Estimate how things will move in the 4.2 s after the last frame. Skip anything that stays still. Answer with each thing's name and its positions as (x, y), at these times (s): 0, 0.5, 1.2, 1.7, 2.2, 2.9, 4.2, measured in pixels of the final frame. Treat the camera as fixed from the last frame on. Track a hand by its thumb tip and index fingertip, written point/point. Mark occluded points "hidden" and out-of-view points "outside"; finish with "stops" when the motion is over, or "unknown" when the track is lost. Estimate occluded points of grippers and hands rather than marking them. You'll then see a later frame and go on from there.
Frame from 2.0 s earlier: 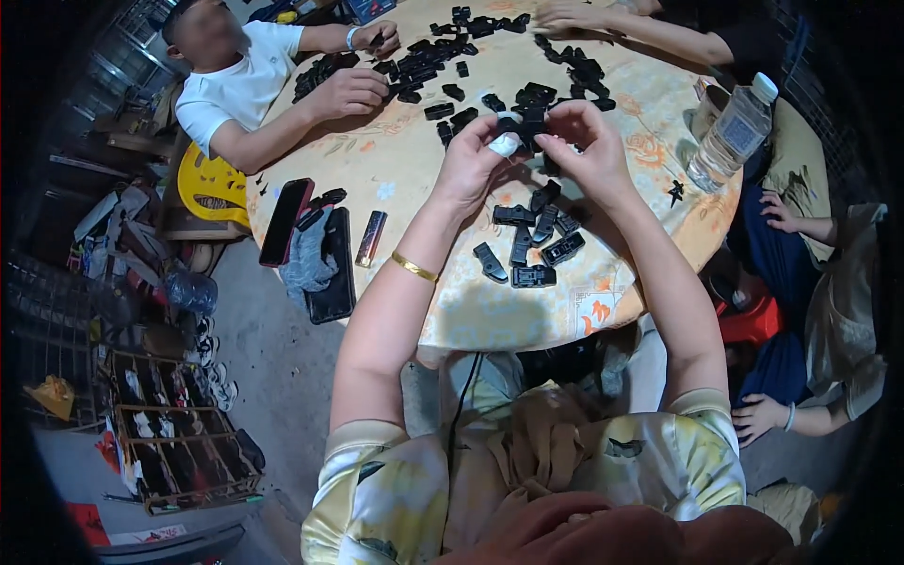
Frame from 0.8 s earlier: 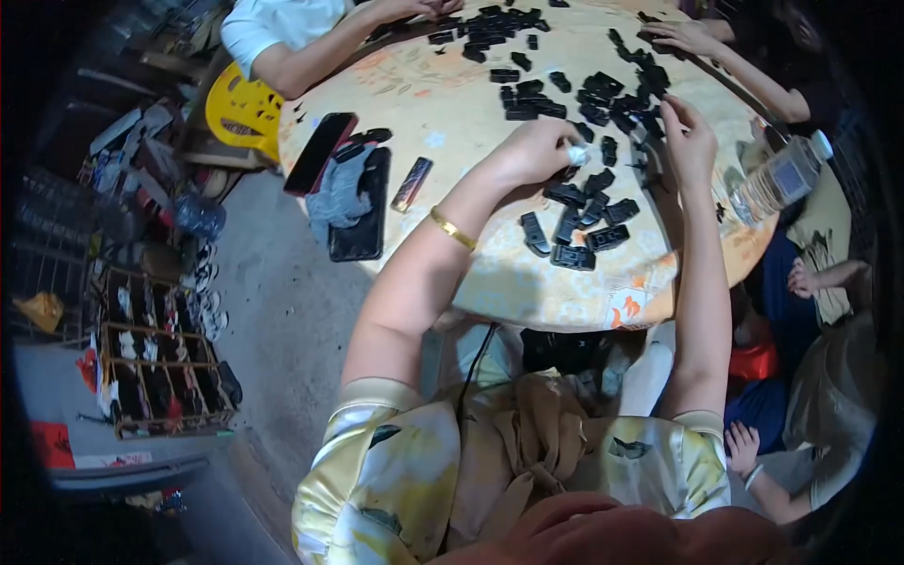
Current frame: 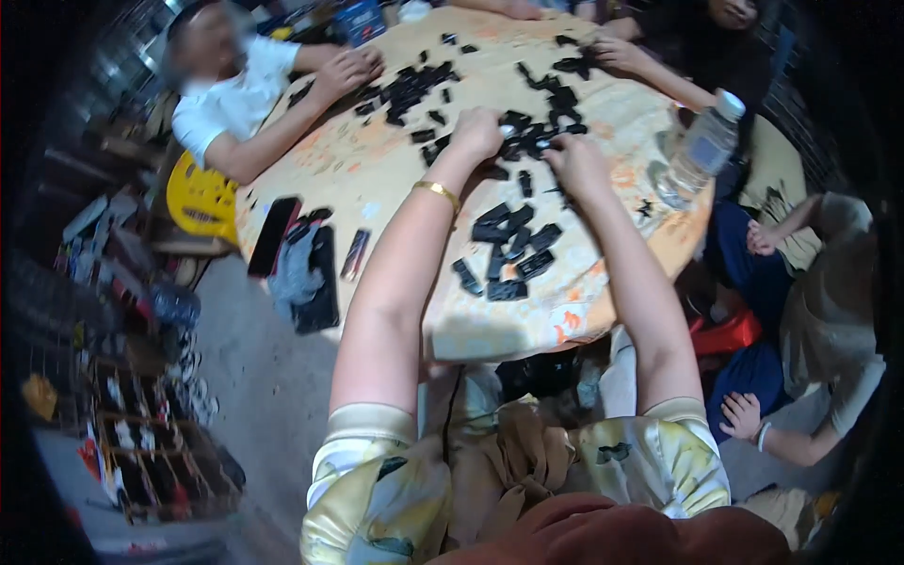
black plastic buckle: (503, 140) (498, 130) (502, 145) (501, 167) (489, 163) (499, 172) (507, 213)
left hand: (495, 131)/(501, 124) (496, 135)/(504, 120) (494, 152)/(504, 139) (496, 161)/(506, 158) (492, 176)/(496, 160) stops
right hand: (547, 153)/(557, 146) (552, 138)/(553, 124) (521, 164)/(516, 138) (521, 168)/(504, 156) (501, 173)/(499, 153) (510, 176)/(511, 163) (528, 142)/(531, 131)

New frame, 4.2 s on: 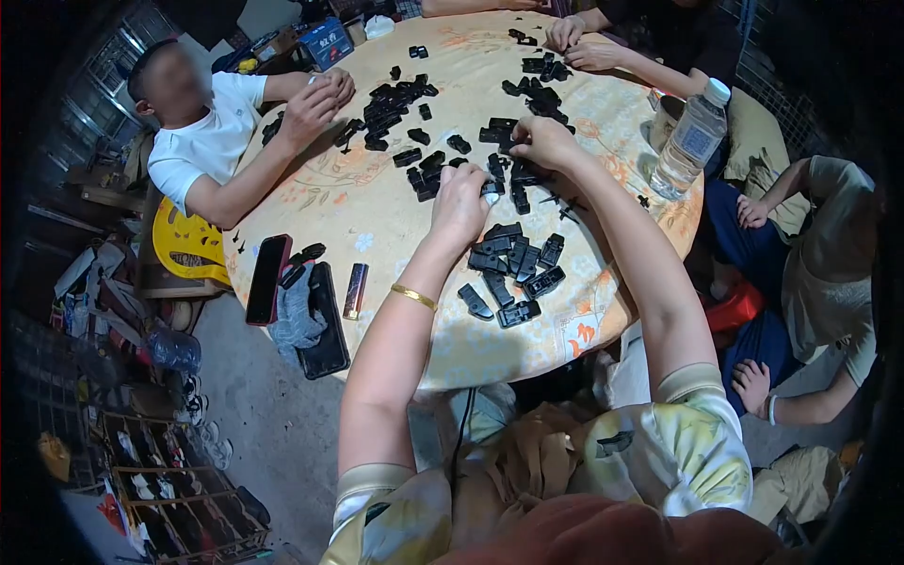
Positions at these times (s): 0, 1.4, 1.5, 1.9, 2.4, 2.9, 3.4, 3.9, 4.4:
black plastic buckle: (487, 186) (465, 181) (463, 191) (517, 214) (489, 232) (489, 232) hidden hidden hidden
black plastic buckle: hidden hidden hidden hidden (473, 161) (494, 170) (491, 166) (481, 171) (493, 228)
left hand: (485, 195)/(486, 180) (470, 176)/(474, 160) (466, 183)/(468, 166) (521, 203)/(518, 185) (479, 171)/(478, 153) (479, 170)/(481, 146) (484, 181)/(483, 159) (487, 180)/(482, 159) (493, 203)/(489, 194)
right hand: (515, 150)/(517, 137) (529, 145)/(528, 125) (545, 131)/(542, 115) (519, 120)/(506, 110) (525, 142)/(514, 124) (509, 182)/(504, 145) (502, 181)/(495, 150) (496, 193)/(491, 154) (516, 127)/(516, 115)

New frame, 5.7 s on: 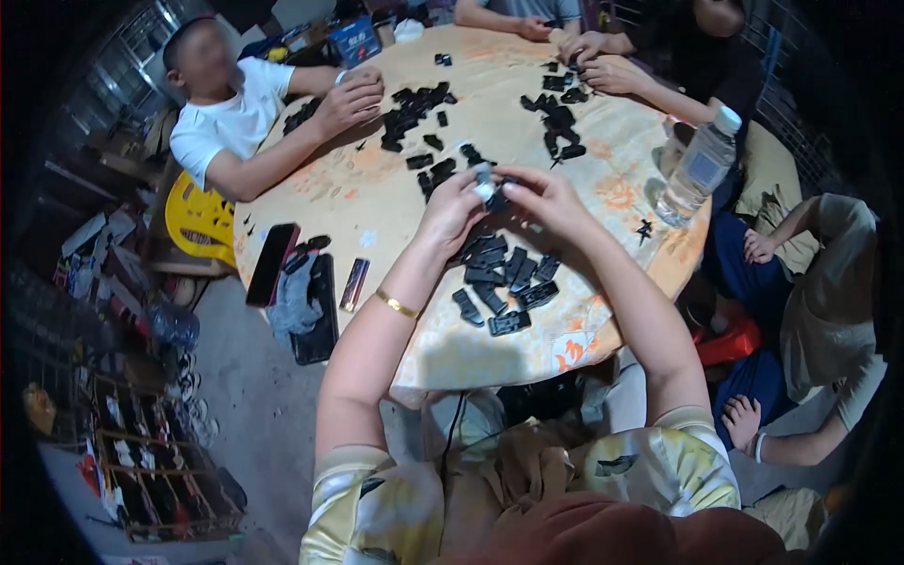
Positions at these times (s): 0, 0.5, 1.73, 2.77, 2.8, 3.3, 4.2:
black plastic buckle: (496, 194) (497, 186) (514, 250) hidden hidden hidden hidden
left hand: (489, 187)/(495, 170) (491, 190)/(487, 167) (520, 246)/(519, 235) (509, 222)/(520, 204) (511, 224)/(522, 206) (502, 206)/(509, 189) (500, 211)/(499, 195)
right hand: (505, 192)/(495, 173) (504, 197)/(504, 172) (582, 152)/(586, 134) (574, 106)/(572, 97) (577, 107)/(574, 99) (578, 132)/(580, 131) (546, 135)/(566, 139)

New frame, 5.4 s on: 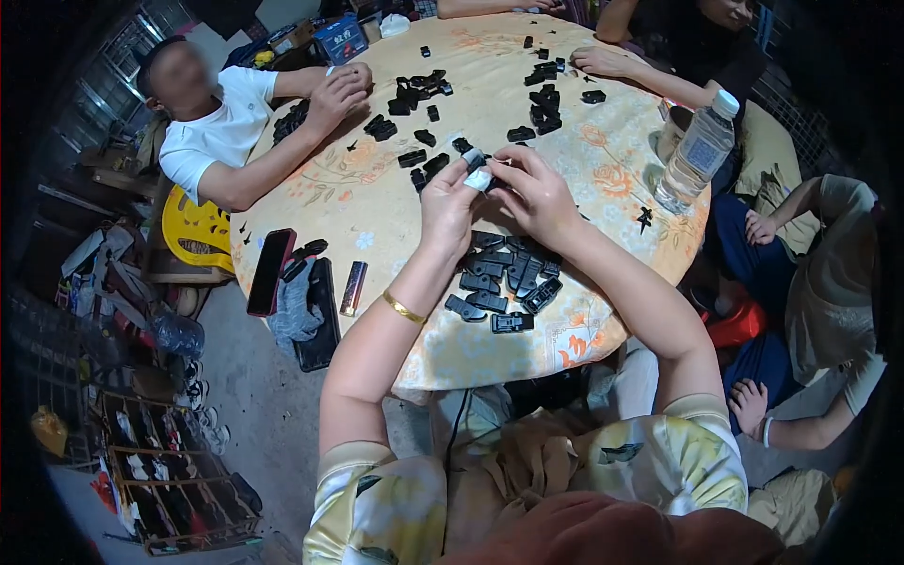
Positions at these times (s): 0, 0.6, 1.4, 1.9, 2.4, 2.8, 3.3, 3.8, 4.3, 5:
black plastic buckle: (483, 169) (501, 231) hidden hidden hidden hidden hidden hidden hidden hidden
black plastic buckle: hidden hidden (502, 178) (488, 167) (487, 163) (490, 140) (486, 172) (498, 216) stops
small black plastic clip: (593, 96) (589, 91) (508, 160) (503, 167) (502, 163) (502, 141) hidden hidden hidden hidden
black plastic buckle: hidden hidden hidden hidden hidden hidden hidden (441, 162) (438, 166) (468, 171)
small black plastic clip: hidden hidden hidden hidden hidden hidden hidden (456, 85) (467, 96) (480, 168)
left hand: (485, 170)/(482, 154) (513, 213)/(513, 197) (513, 197)/(505, 188) (481, 178)/(488, 164) (487, 173)/(485, 155) (488, 151)/(482, 139) (485, 179)/(484, 164) (462, 188)/(449, 171) (453, 191)/(451, 179) (477, 181)/(457, 165)
right hand: (499, 192)/(493, 165) (590, 102)/(590, 88) (516, 169)/(529, 150) (504, 178)/(504, 162) (505, 174)/(500, 145) (501, 163)/(507, 135) (496, 183)/(497, 158) (467, 105)/(456, 91) (474, 93)/(469, 89) (483, 180)/(483, 160)

